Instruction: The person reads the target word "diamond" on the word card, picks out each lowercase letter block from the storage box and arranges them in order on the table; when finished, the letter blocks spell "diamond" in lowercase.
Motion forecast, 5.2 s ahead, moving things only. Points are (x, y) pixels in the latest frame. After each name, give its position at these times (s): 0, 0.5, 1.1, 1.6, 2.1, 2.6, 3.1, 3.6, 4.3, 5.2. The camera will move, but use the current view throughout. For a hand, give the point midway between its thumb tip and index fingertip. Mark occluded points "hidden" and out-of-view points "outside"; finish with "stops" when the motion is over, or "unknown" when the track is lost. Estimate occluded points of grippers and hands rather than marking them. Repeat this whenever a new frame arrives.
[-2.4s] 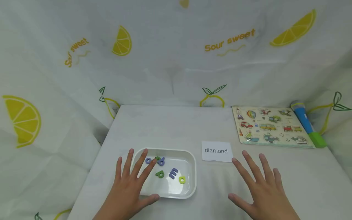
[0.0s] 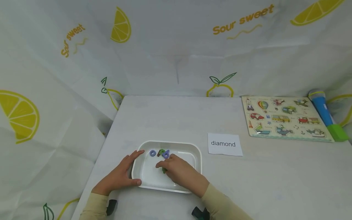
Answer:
green letter d: (164, 170) (204, 154) (214, 166) (212, 165) (209, 165) stops
dark red letter i: (159, 153) (159, 153) (159, 153) (159, 153) (159, 153) (159, 153) (159, 153) hidden hidden (197, 150)
right hand: (165, 171) (205, 155) (219, 162) (216, 164) (213, 165) (209, 158) (170, 156) (156, 160) (156, 161) (195, 148)

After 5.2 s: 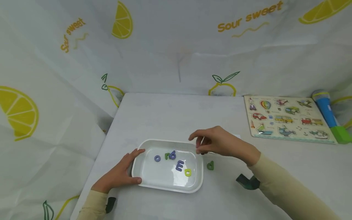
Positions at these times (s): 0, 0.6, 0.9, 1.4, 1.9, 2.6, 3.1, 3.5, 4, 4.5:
dark red letter i: (199, 150) (219, 165) (216, 163) stops
right hand: (197, 149) (223, 164) (218, 166) (221, 162) (219, 163) (212, 163) (211, 158) (194, 160) (180, 165) (183, 167)

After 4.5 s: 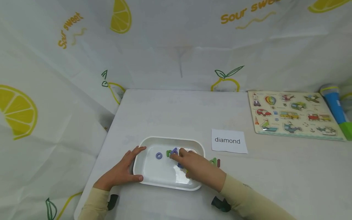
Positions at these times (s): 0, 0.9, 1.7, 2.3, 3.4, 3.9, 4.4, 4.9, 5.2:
yellow letter a: (193, 169) (198, 164) (225, 163) stops
purple letter m: (180, 166) (180, 166) (180, 166) (180, 166) (180, 166) (186, 163) (193, 160) (200, 157) (232, 158)
right hand: (184, 165) (197, 164) (228, 162) (227, 165) (178, 168) (179, 162) (178, 165) (200, 158) (236, 156)

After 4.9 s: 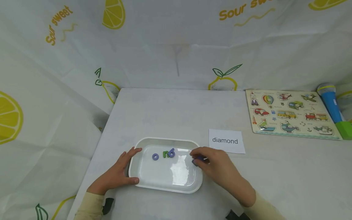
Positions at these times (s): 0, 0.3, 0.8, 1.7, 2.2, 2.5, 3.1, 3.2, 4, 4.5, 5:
purple letter m: (197, 159) (231, 160) (232, 166) stops
purple letter o: (155, 157) (155, 157) (155, 157) (155, 157) (155, 157) (155, 157) (155, 157) (155, 157) hidden hidden (187, 150)
right hand: (198, 160) (234, 157) (238, 164) (233, 167) (231, 166) (210, 164) (167, 167) (164, 168) (155, 164) (157, 166) (186, 155)

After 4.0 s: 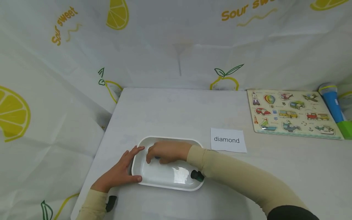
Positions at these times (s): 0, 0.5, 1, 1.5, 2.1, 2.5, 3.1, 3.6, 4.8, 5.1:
purple letter o: hidden hidden (189, 149) (247, 155) (246, 164) (244, 165) hidden hidden hidden hidden
green letter n: (168, 153) (168, 153) (168, 153) (168, 153) (168, 153) (168, 153) (168, 153) (168, 153) (164, 162) (172, 161)
right hand: (158, 163) (160, 165) (189, 153) (249, 153) (247, 162) (245, 164) (202, 165) (170, 160) (168, 162) (175, 163)

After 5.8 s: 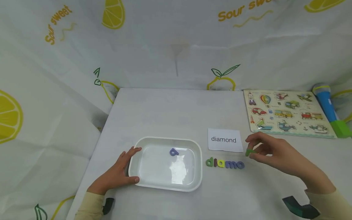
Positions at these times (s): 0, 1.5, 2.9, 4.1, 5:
green letter n: (249, 152) hidden (249, 165) stops
purple letter d: (174, 152) (174, 152) hidden (222, 153) (257, 164)
right hand: (252, 151) (243, 158) (176, 159) (221, 153) (257, 164)

